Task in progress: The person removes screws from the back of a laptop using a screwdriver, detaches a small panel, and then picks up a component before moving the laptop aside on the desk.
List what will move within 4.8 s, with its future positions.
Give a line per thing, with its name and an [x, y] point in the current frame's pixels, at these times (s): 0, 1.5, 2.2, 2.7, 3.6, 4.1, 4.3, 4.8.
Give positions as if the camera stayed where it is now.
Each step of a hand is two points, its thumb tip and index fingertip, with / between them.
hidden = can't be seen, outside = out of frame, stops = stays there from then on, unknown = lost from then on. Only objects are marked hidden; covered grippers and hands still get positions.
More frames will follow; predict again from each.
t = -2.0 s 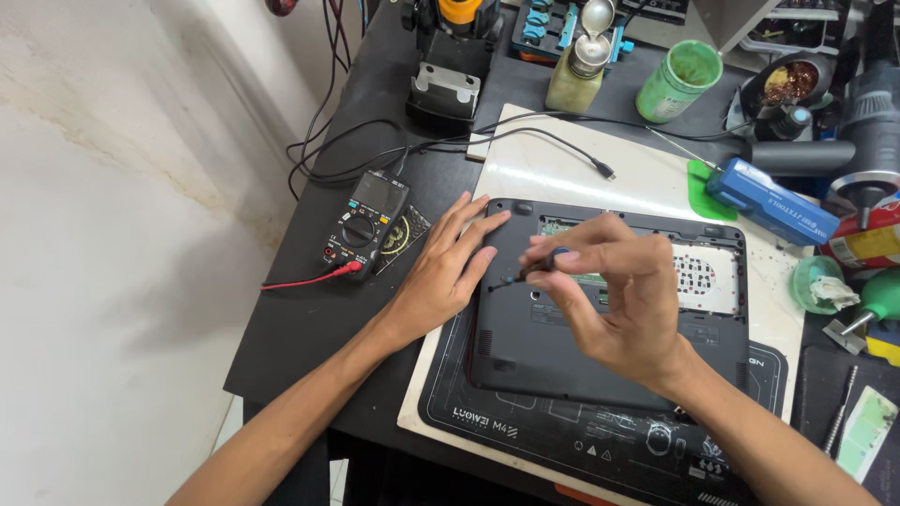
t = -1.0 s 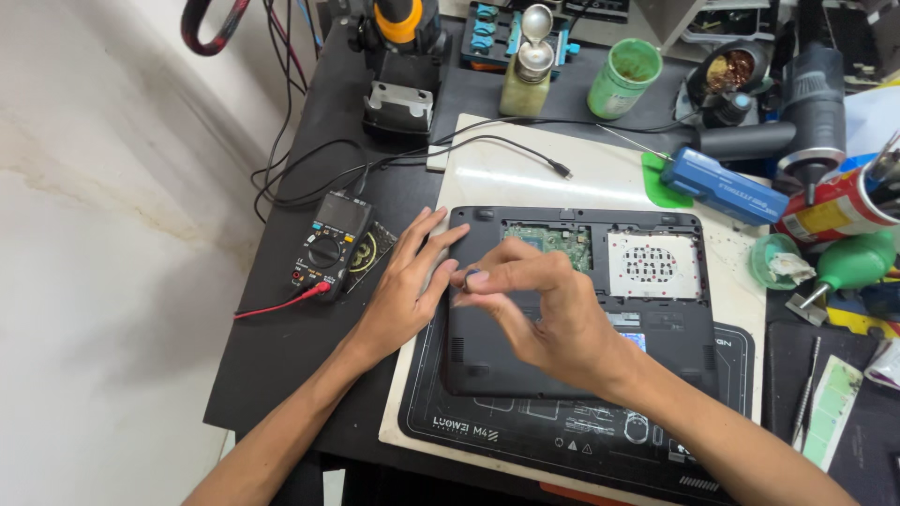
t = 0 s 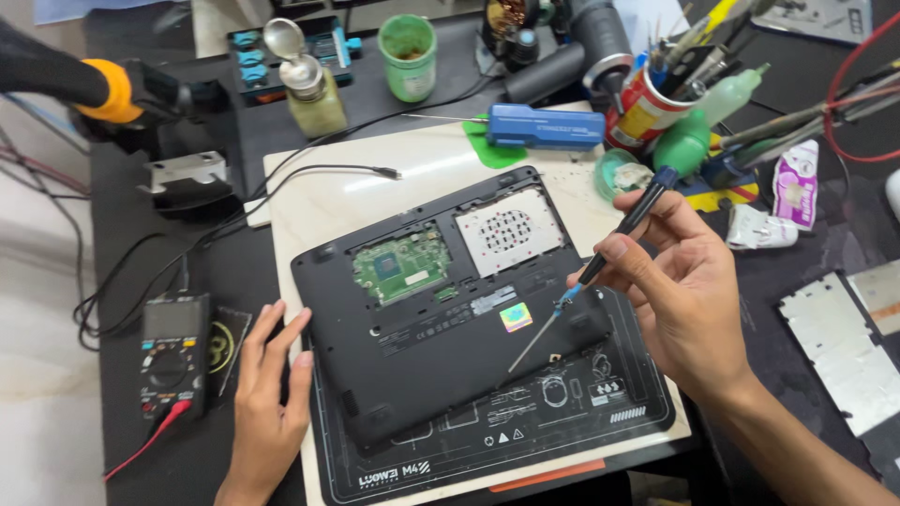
black and blue precision screwdriver: [592, 268] [709, 224] [746, 218] [757, 213] [664, 236] [629, 236] [618, 249] [597, 289]
left hand: [305, 355]/[304, 315] [581, 227]/[575, 227] [581, 232]/[573, 221] [575, 229]/[566, 220] [616, 284]/[607, 257] [614, 299]/[605, 264] [620, 304]/[614, 272] [720, 343]/[717, 328]
right hand: [613, 241]/[619, 199] [728, 219]/[760, 202] [800, 222]/[830, 203] [798, 211]/[848, 198] [675, 223]/[708, 187] [622, 247]/[637, 200] [622, 253]/[637, 205] [817, 386]/[869, 353]

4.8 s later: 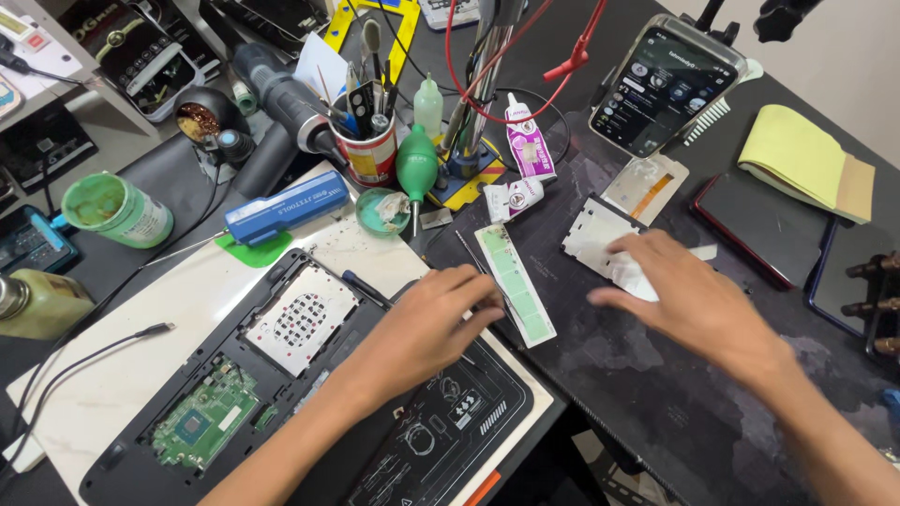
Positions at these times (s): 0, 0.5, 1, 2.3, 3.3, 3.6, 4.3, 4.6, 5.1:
black laptop access panel with foil lining: [626, 257] [655, 271] [619, 317] [473, 294] [198, 422] [206, 417] [220, 401] [228, 401] [231, 400]
left hand: [498, 319]/[491, 307] [532, 310]/[527, 297] [569, 340]/[555, 305] [474, 335]/[467, 306] outside/[89, 479] [181, 504]/[102, 469] [217, 501]/[113, 460] [217, 501]/[113, 463] outside/[137, 484]
right hand: [596, 301]/[615, 253] [640, 317]/[665, 242] [669, 320]/[597, 285] [551, 373]/[542, 274] [275, 413]/[197, 348] [287, 408]/[209, 345] [321, 327]/[244, 294] [323, 323]/[256, 292] [339, 318]/[280, 287]

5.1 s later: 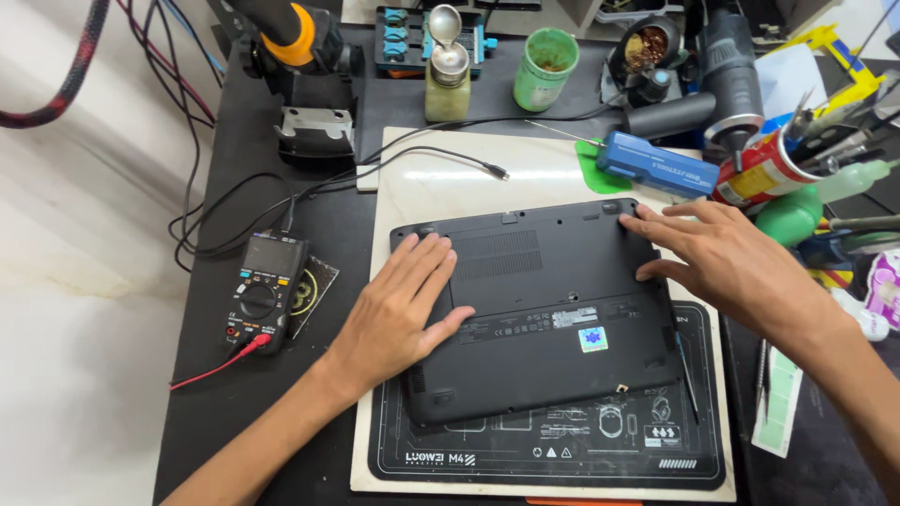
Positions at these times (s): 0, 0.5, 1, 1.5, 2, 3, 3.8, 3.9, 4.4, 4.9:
left hand: [467, 315]/[448, 255] [466, 310]/[456, 253] [468, 312]/[462, 250] [469, 314]/[466, 248] [467, 314]/[457, 240] [464, 315]/[454, 242] [424, 299]/[445, 271] [423, 303]/[445, 271] [464, 298]/[472, 264] [584, 265]/[596, 220]
right hand: [643, 278]/[624, 215] [656, 290]/[644, 244] [641, 284]/[650, 216] [640, 282]/[650, 237] [568, 265]/[571, 214] [517, 320]/[507, 261] [455, 362]/[462, 289] [455, 365]/[460, 289] [592, 340]/[613, 274] [665, 306]/[657, 265]

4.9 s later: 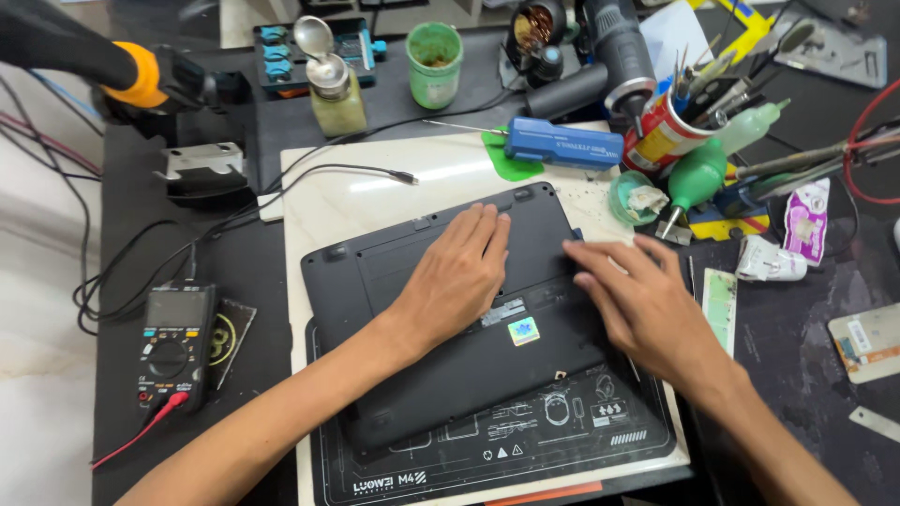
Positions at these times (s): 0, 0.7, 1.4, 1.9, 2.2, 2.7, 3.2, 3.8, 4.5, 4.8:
black and blue precision screwdriver: [630, 361] [630, 361] [616, 297] [684, 227] [673, 217] [655, 228] [760, 202] [780, 210] [765, 214] [754, 215]
left hand: [499, 260]/[500, 213] [483, 271]/[494, 217] [576, 251]/[574, 234] [598, 284]/[614, 249] [583, 275]/[591, 249] [584, 254]/[580, 244] [560, 207]/[566, 202] [561, 211]/[569, 212] [582, 260]/[582, 242] [526, 214]/[516, 178]
right hand: [581, 286]/[565, 247] [569, 232]/[553, 204] [596, 269]/[610, 224] [700, 221]/[704, 184] [700, 221]/[702, 188] [681, 237]/[696, 204] [815, 210]/[838, 204] [821, 215]/[865, 201] [783, 221]/outside [760, 227]/[887, 182]

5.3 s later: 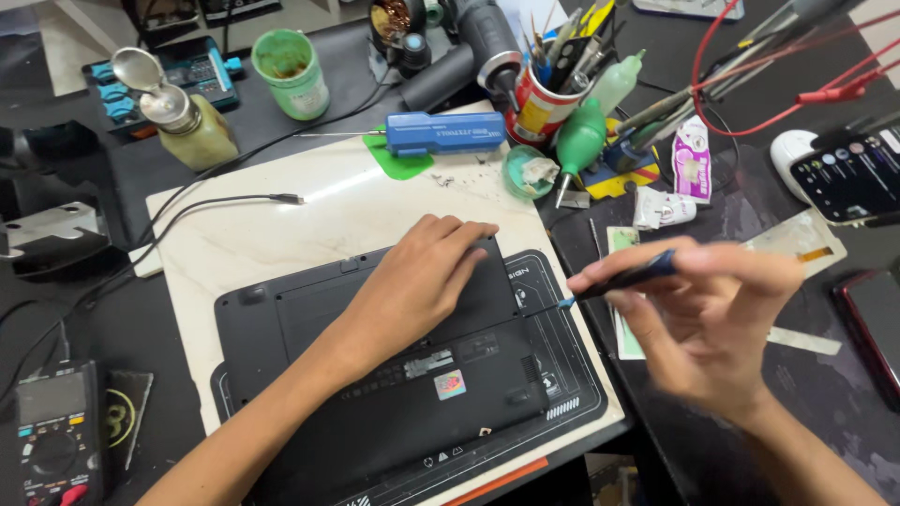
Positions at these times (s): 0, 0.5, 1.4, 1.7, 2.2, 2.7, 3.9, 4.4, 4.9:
black and blue precision screwdriver: [593, 290] [578, 293] [591, 305] [584, 306] [579, 310] [574, 319] [535, 272] [532, 269] [617, 224]
left hand: [479, 260]/[488, 232] [498, 292]/[520, 277] [491, 315]/[518, 293] [492, 316]/[517, 297] [493, 317]/[518, 293] [493, 305]/[515, 287] [496, 297]/[486, 278] [490, 290]/[486, 280] [453, 251]/[452, 238]
right hand: [618, 294]/[690, 249] [593, 302]/[649, 267] [597, 319]/[667, 277] [605, 322]/[667, 283] [596, 327]/[652, 284] [596, 323]/[654, 287] [573, 268]/[583, 268] [569, 267]/[580, 274] [662, 222]/[682, 205]

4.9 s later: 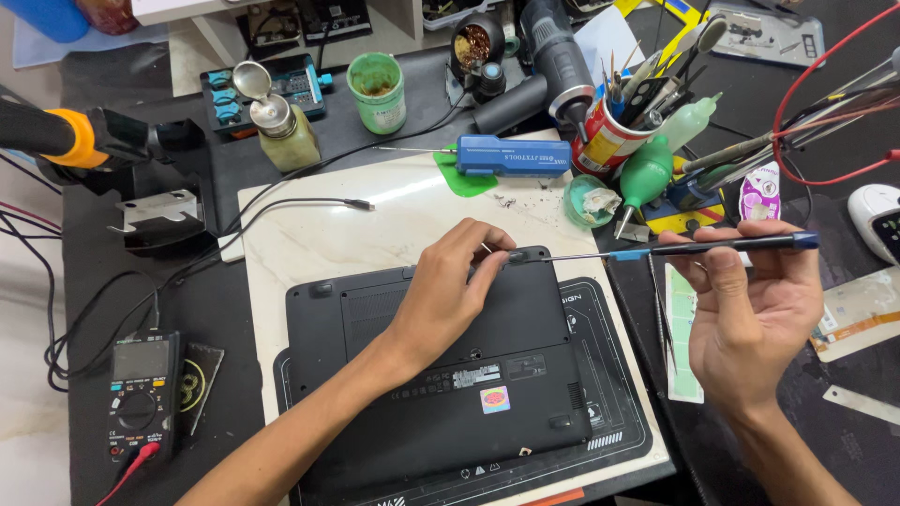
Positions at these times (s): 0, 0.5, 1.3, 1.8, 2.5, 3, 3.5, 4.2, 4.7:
black and blue precision screwdriver: [672, 249] [660, 266] [669, 279] [530, 265] [290, 282] [284, 290] [282, 292] [302, 295] [435, 293]
black laptop: [437, 371] [437, 371] [437, 371] [428, 380] stops
left hand: [507, 259]/[506, 247] [506, 267]/[514, 266] [526, 308]/[527, 270] [344, 335]/[338, 313] [325, 336]/[317, 316] [326, 336]/[318, 316] [323, 337]/[314, 315] [322, 334]/[315, 311] [306, 350]/[303, 331]
right hand: [720, 251]/[742, 236] [701, 270]/[732, 255] [703, 276]/[754, 263] [556, 264]/[555, 223] [314, 281]/[302, 244] [311, 282]/[307, 249] [308, 284]/[306, 253] [318, 292]/[325, 253] [471, 269]/[480, 248]

